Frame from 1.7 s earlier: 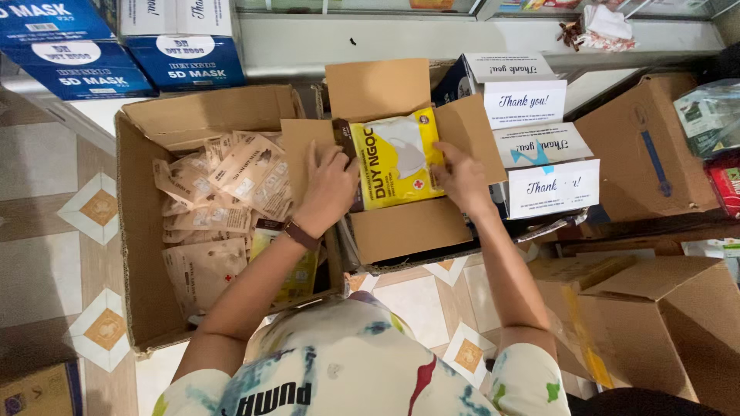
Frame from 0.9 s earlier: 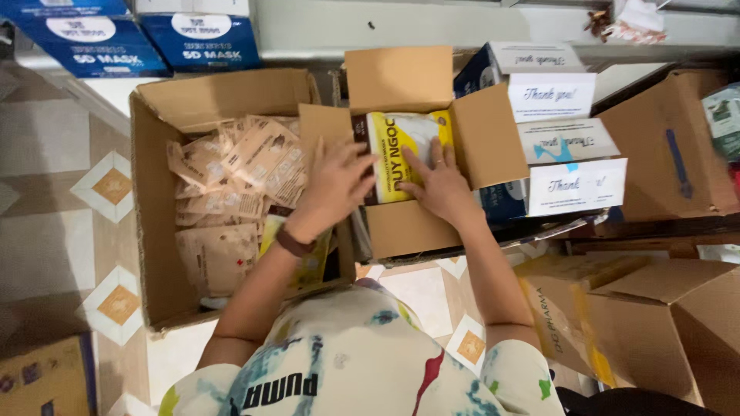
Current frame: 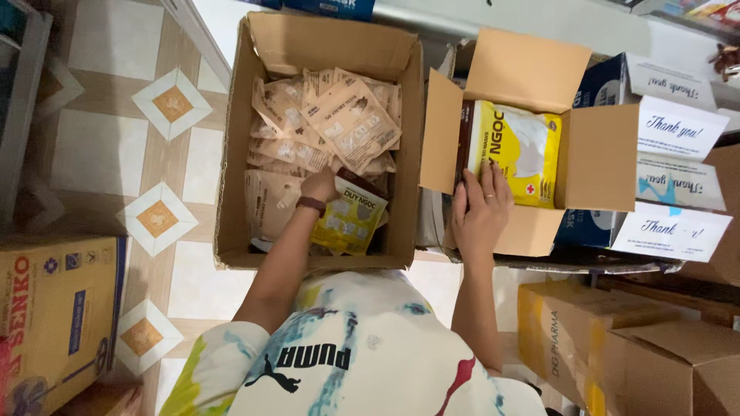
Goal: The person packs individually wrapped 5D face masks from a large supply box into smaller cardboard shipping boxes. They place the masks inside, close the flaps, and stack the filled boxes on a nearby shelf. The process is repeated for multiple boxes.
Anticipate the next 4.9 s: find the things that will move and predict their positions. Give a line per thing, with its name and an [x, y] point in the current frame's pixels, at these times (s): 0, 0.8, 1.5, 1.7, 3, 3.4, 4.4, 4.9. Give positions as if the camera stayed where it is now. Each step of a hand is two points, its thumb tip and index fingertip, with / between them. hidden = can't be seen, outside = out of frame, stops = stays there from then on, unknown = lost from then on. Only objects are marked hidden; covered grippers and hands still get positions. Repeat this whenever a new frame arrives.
yellow Duy Ngoc mask pack: [349, 215] [339, 141] [588, 169] [567, 165] [572, 152] [574, 150] outside outside
blue and white 5D mask box: [515, 150] [515, 150] [515, 150] [515, 150] [515, 150] [515, 150] [532, 148] [512, 145]
left hand: [340, 195]/[325, 175] [297, 134]/[299, 122] [519, 220]/[544, 210] [508, 221]/[536, 211] [459, 182]/[489, 171] [471, 189]/[495, 158] [484, 201]/[488, 130] [429, 236]/[483, 181]
right hand: [462, 185]/[468, 171] [462, 195]/[473, 177] [558, 219]/[550, 191] [559, 210]/[550, 189] [547, 194]/[573, 177] [497, 188]/[512, 158] [633, 220]/[637, 177] [564, 193]/[556, 166]

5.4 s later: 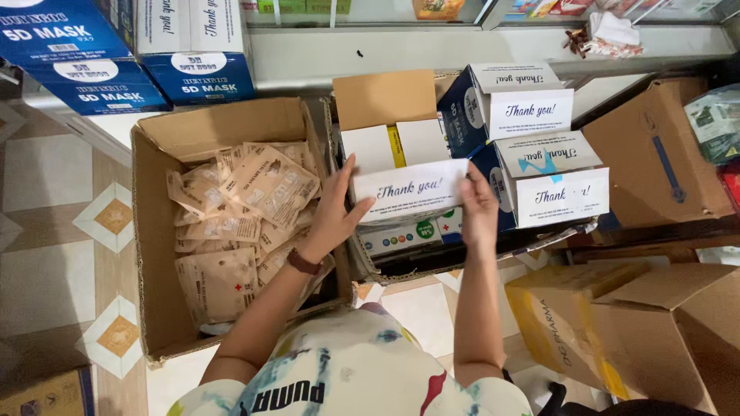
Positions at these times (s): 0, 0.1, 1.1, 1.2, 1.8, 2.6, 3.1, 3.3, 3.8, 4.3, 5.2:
blue and white 5D mask box: [399, 164] [398, 164] [389, 172] [387, 175] [416, 117] [481, 51] [548, 68] [531, 72] [551, 62] stops
left hand: [372, 201]/[351, 157] [371, 199]/[347, 153] [367, 178]/[358, 149] [361, 176]/[354, 149] [390, 125]/[384, 93] [453, 71]/[450, 18] [541, 63]/[541, 25] [535, 70]/[533, 30] [532, 78]/[520, 29] [312, 121]/[311, 102] outside
right hand: [461, 182]/[465, 165] [445, 193]/[459, 170] [439, 196]/[445, 185] [436, 197]/[441, 185] [470, 141]/[479, 131] [559, 96]/[590, 68] [637, 75]/[640, 61] [625, 71]/[618, 67] [622, 63]/[678, 42] [433, 43]/outside outside

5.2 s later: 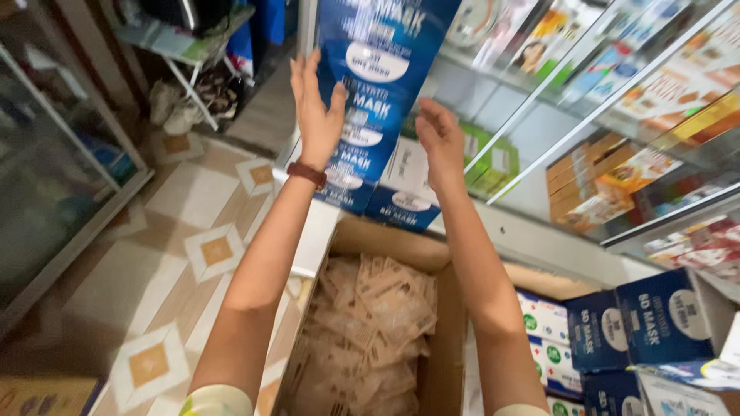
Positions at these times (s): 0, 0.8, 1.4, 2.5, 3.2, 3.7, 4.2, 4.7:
blue and white 5D mask box: [393, 14] outside [470, 213] [399, 317] [396, 324] [393, 332] [399, 336] [400, 317]
left hand: [338, 89]/[316, 53] [356, 9]/outside [372, 233]/[382, 196] [359, 285]/[368, 265] [359, 290]/[371, 268] [372, 285]/[374, 265] [383, 315]/[396, 269] [394, 255]/[388, 244]
right hand: [419, 122]/[422, 103] [446, 57]/[478, 15] [455, 310]/[493, 290] [429, 358]/[432, 347] [453, 367]/[438, 371] [406, 391]/[405, 354] [386, 380]/[395, 363] [437, 368]/[445, 358]

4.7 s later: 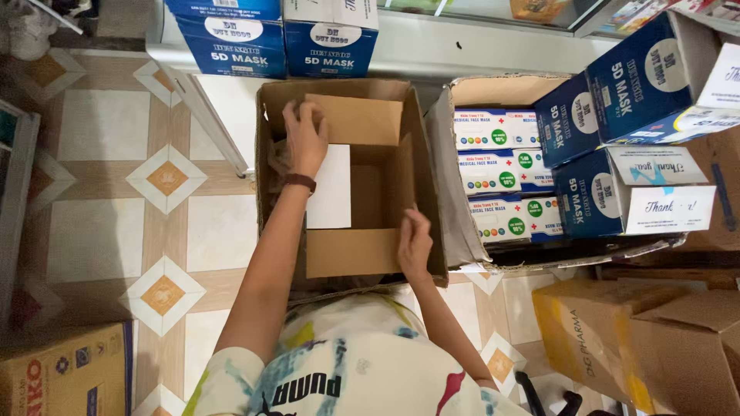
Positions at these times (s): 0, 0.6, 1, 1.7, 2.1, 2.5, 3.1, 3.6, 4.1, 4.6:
blue and white 5D mask box: [356, 185] [356, 189] [352, 189] [384, 155] [549, 143] [553, 136] [550, 132] [523, 156] [506, 164] [526, 167]
left hand: [327, 120]/[316, 110] [354, 167]/[334, 112] [274, 174]/[248, 157] [255, 151]/[256, 143] [419, 110]/[421, 101] [438, 115]/[442, 107] [439, 123]/[439, 113] [420, 155]/[420, 146] [411, 164]/[410, 152] [345, 164]/[343, 156]
right hand: [406, 219]/[411, 207] [417, 215]/[418, 203] [417, 214]/[419, 201] [473, 201]/[478, 173] [641, 187]/[653, 156] [638, 183]/[641, 162] [643, 164]/[640, 149] [609, 182]/[605, 172] [572, 197]/[575, 181] [593, 215]/[600, 198]

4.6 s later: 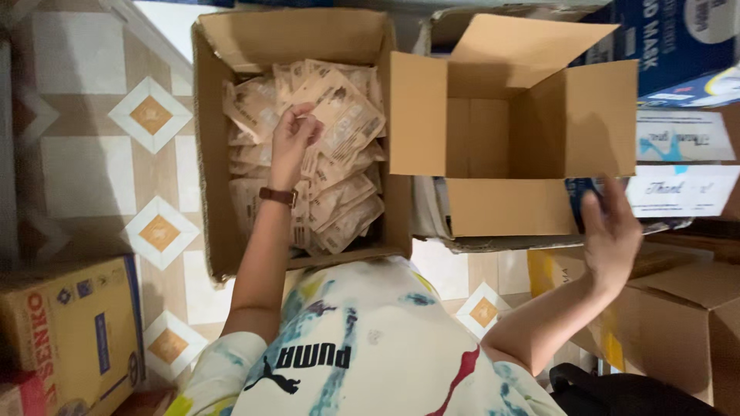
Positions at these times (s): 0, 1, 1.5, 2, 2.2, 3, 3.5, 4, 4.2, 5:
beige 5D Smart Mask pack: [340, 114] [325, 126] [289, 135] [374, 155] [446, 137] [511, 131] [504, 128] [484, 131] [474, 134] [474, 135]
left hand: [311, 118]/[311, 107] [326, 125]/[329, 123] [324, 195]/[324, 166] [330, 162]/[344, 138] [390, 170]/[396, 145] [464, 228]/[472, 186] [463, 238]/[470, 187] stops
right hand: [593, 199]/[608, 179] [337, 233]/[332, 208] [353, 189]/[357, 170] [410, 217]/[408, 187] [450, 199]/[448, 180] [566, 119]/[562, 105] [542, 113]/[541, 100] [520, 124]/[521, 102] [510, 134]/[526, 93] [475, 170]/[469, 147]

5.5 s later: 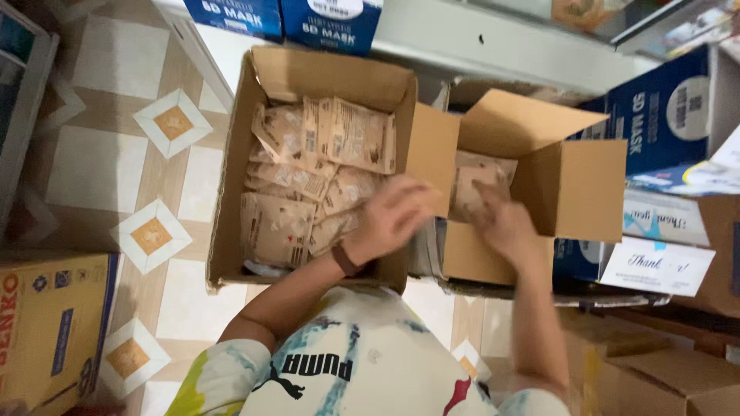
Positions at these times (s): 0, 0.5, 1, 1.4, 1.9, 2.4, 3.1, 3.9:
beige 5D Smart Mask pack: [362, 135] [363, 140] [366, 140] [332, 113] [338, 119] [441, 208] [584, 169] [486, 177]
left hand: [423, 213]/[430, 195] [365, 165]/[375, 135] [363, 167]/[372, 144] [310, 131]/[318, 126] [296, 135]/[310, 128] [418, 183]/[424, 179] [418, 143]/[412, 100] [420, 190]/[423, 155]
right hand: [471, 211]/[477, 184] [465, 210]/[464, 200] [467, 209]/[468, 200] [462, 209]/[462, 201] [458, 211]/[460, 203] [508, 207]/[475, 196] [605, 191]/[606, 182] [504, 180]/[501, 171]

